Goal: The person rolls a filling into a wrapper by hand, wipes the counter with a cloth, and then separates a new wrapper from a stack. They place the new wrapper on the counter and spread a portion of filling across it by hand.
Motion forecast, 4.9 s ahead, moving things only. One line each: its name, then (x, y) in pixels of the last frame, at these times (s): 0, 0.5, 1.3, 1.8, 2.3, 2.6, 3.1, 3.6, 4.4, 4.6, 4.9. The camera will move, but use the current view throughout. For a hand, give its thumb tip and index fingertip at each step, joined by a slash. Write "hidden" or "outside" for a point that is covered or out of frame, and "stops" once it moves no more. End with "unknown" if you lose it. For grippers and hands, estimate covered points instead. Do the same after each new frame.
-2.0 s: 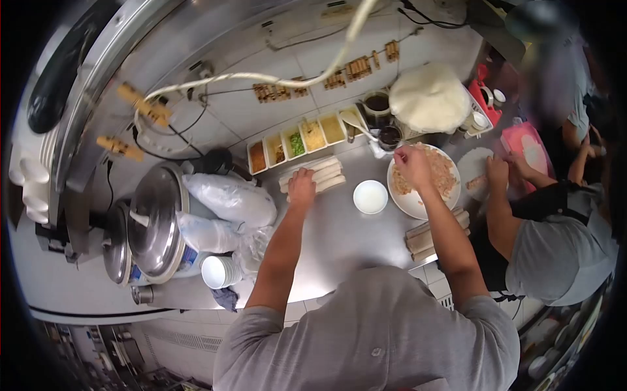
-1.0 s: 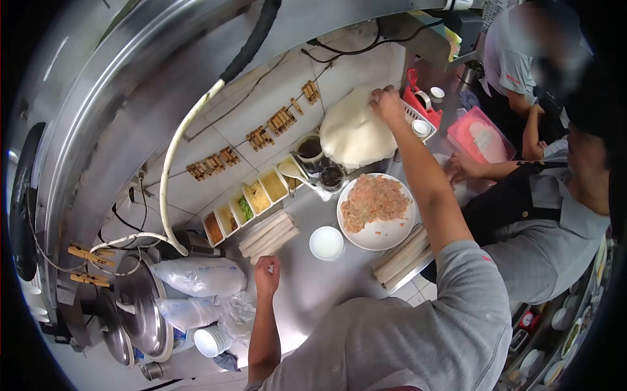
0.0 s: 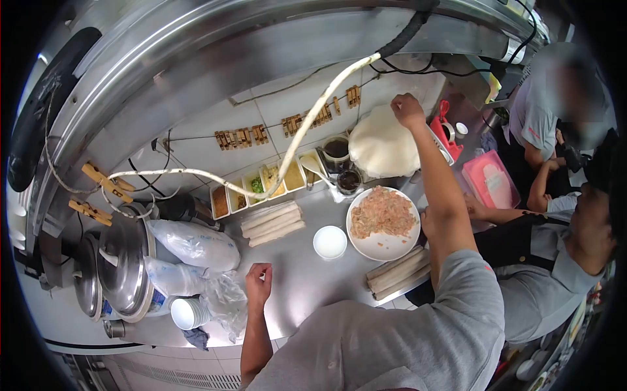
thin round wrapper: (385, 142) (330, 198) (263, 294) (268, 272) (284, 280) (285, 279) (287, 282) (290, 287) stops
left hand: (270, 269)/(270, 266) (314, 214)/(298, 190) (248, 285)/(242, 279) (259, 289)/(258, 285) (277, 309)/(279, 305) (286, 310)/(287, 305) (270, 297)/(272, 289) (266, 288)/(266, 283) (289, 316)/(289, 310) (288, 318)/(288, 312) (273, 311)/(276, 306)
right hand: (396, 105)/(397, 103) (343, 178)/(343, 179) (266, 272)/(264, 267) (298, 282)/(293, 278) (315, 305)/(310, 301) (300, 311)/(295, 304) (307, 310)/(303, 308) (317, 284)/(314, 282) (328, 299)/(325, 298) (330, 300)/(326, 299) (328, 279)/(330, 275)

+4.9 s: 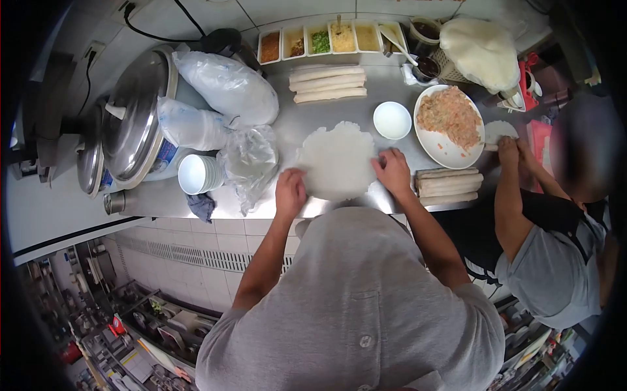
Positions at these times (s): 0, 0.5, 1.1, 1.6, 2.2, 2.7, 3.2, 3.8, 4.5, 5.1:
portion of minced meat filling: hidden hidden hidden hidden hidden hidden (462, 141) (458, 140) (437, 141) (378, 162)
left hand: (303, 184)/(309, 177) (297, 172)/(299, 162) (318, 176)/(320, 169) (308, 183)/(308, 172) (302, 191)/(296, 177) (302, 191)/(296, 176) (302, 190)/(296, 176) (302, 191)/(297, 176) (303, 195)/(305, 184) (298, 196)/(302, 185)
right hand: (377, 162)/(380, 158) (372, 153)/(377, 151) (366, 160)/(367, 157) (368, 163)/(368, 158) (456, 132)/(465, 120) (457, 138)/(468, 126) (465, 137)/(469, 128) (446, 136)/(459, 136) (427, 145)/(433, 139) (384, 157)/(380, 154)

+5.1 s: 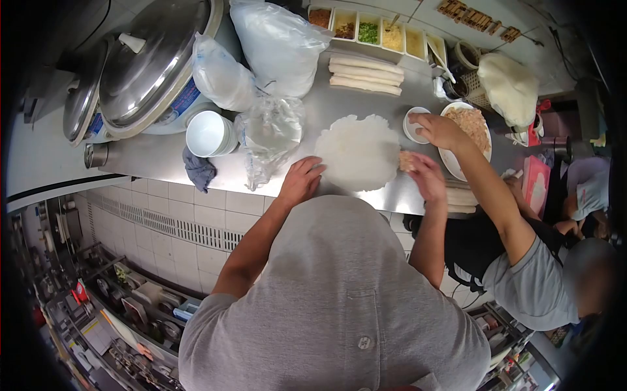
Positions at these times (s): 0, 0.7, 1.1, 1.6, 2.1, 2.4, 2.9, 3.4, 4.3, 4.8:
portion of minced meat filling: (406, 161) (341, 155) (341, 153) (338, 154) (343, 154) (341, 154) (337, 154) (334, 154) (324, 154) (342, 155)
left hand: (316, 179)/(324, 168) (338, 163)/(340, 145) (335, 158)/(341, 149) (338, 161)/(340, 144) (336, 160)/(340, 152) (334, 163)/(338, 154) (328, 160)/(332, 153) (326, 161)/(330, 142) (323, 159)/(323, 141) (334, 159)/(338, 150)
right hand: (413, 158)/(408, 154) (351, 156)/(347, 148) (344, 157)/(343, 150) (343, 157)/(343, 153) (342, 160)/(341, 154) (344, 158)/(344, 154) (340, 158)/(340, 150) (338, 162)/(339, 149) (327, 158)/(327, 152) (346, 160)/(345, 149)

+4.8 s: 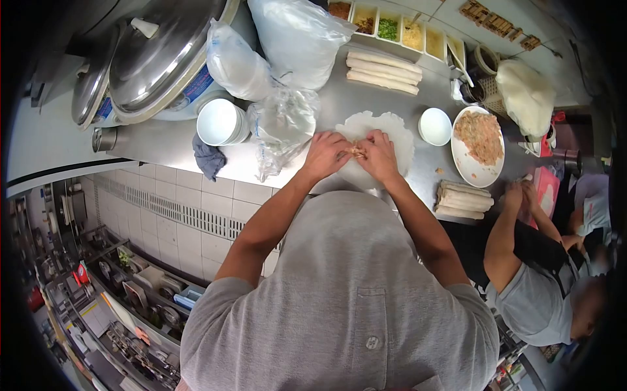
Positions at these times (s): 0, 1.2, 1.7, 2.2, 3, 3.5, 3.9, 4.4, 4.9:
left hand: (347, 155)/(351, 146) (360, 159)/(364, 150) (360, 152)/(363, 151) (359, 152)/(362, 149) (362, 156)/(368, 140) (354, 157)/(361, 143) stops
right hand: (359, 157)/(359, 145) (372, 152)/(368, 146) (371, 155)/(368, 149) (370, 154)/(369, 148) (366, 156)/(366, 145) (366, 157)/(363, 148) (366, 158)/(365, 149) (371, 159)/(370, 150) (374, 159)/(371, 148)

